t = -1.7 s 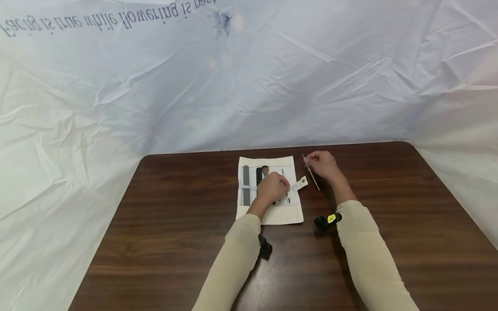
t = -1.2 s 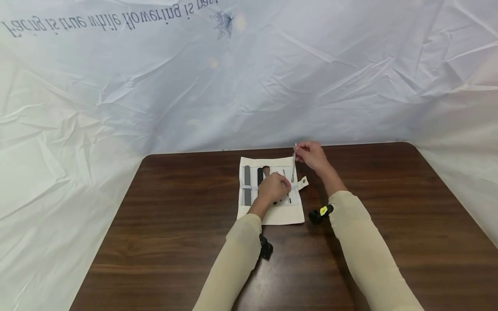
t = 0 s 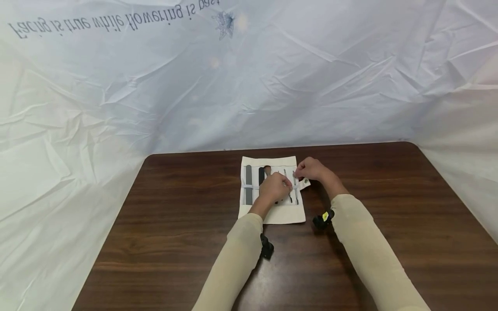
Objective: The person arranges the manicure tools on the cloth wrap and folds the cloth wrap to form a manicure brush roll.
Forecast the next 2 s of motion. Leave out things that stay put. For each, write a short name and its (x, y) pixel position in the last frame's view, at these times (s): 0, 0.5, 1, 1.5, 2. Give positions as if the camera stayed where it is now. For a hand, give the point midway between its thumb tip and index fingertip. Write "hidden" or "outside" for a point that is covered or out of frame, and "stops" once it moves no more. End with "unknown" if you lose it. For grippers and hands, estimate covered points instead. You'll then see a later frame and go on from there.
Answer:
cream cloth tool wrap: (272, 191) (272, 191) (272, 191) (273, 191) (284, 189)
thin silver cuticle pusher: (296, 188) (295, 187) (295, 187) (296, 187) (294, 168)
left hand: (294, 188) (286, 181) (243, 161) (246, 161) (244, 195)
right hand: (299, 177) (309, 169) (313, 217) (308, 227) (328, 180)

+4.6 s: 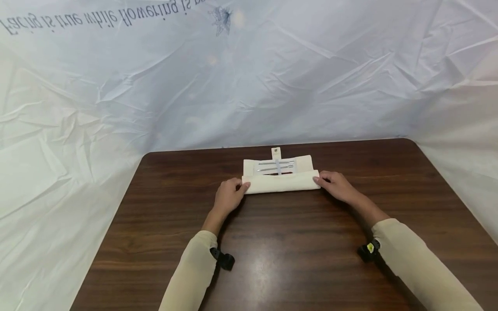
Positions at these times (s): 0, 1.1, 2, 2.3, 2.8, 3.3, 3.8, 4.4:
left hand: (246, 190) (252, 189) (248, 187) (249, 186) (251, 183) (263, 177) (271, 179) (271, 179)
right hand: (322, 183) (314, 183) (317, 174) (317, 167) (316, 170) (315, 169) (299, 164) (282, 158)

